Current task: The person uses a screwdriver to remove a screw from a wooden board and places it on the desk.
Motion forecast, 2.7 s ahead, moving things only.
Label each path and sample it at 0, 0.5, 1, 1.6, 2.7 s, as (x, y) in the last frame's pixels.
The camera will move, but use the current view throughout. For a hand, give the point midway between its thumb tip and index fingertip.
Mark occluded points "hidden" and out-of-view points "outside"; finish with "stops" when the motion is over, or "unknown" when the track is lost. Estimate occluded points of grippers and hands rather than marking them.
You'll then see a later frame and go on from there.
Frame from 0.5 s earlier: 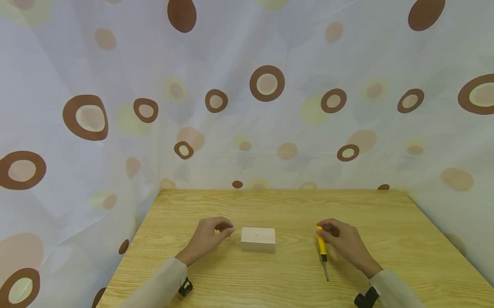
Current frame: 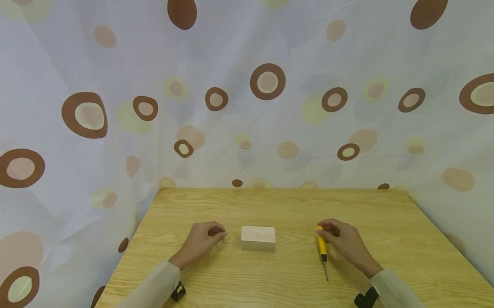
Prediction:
small dark screw: (223, 240) (220, 245) (218, 249) stops
left hand: (233, 230) (230, 234) (228, 238) stops

